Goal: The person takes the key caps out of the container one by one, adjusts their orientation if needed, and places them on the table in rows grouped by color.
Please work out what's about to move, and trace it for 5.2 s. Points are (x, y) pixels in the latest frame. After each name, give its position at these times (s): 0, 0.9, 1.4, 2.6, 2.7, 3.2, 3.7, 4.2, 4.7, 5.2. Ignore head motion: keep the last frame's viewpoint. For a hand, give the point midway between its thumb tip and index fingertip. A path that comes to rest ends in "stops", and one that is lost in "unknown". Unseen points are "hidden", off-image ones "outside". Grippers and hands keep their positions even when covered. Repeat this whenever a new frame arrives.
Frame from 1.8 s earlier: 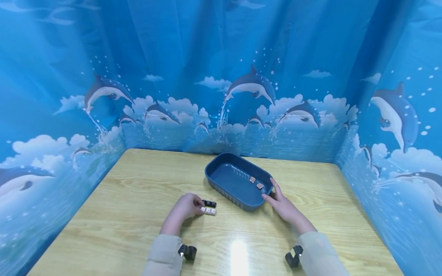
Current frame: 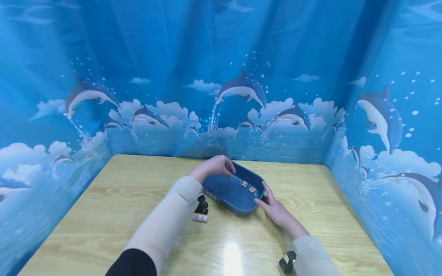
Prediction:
white key cap: (244, 183) (244, 183) (244, 183) hidden hidden (241, 178) (234, 182) (219, 187) (202, 201) (190, 208)
left hand: (233, 176) (249, 183) (248, 184) (246, 188) (245, 186) (243, 181) (235, 185) (224, 192) (206, 204) (191, 211)

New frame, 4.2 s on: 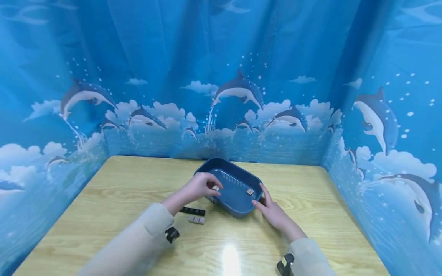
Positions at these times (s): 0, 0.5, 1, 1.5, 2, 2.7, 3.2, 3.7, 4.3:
white key cap: (216, 188) (199, 202) (187, 210) (184, 216) (185, 217) stops
left hand: (221, 193) (203, 205) (188, 212) (184, 218) (185, 220) (186, 220) (186, 220) (195, 204) (218, 194)

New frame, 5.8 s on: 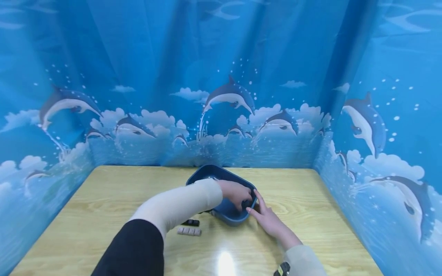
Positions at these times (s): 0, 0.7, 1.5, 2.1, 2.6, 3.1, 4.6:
white key cap: hidden hidden (232, 200) (228, 196) (213, 199) (191, 206) (171, 227)
left hand: (246, 209) (240, 210) (234, 203) (229, 200) (215, 201) (193, 207) (171, 230)

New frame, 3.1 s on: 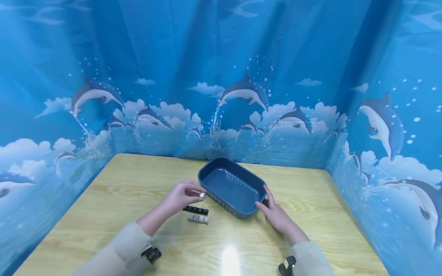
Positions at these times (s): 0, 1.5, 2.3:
white key cap: (202, 195) (183, 214) (185, 215)
left hand: (204, 197) (183, 217) (184, 218)

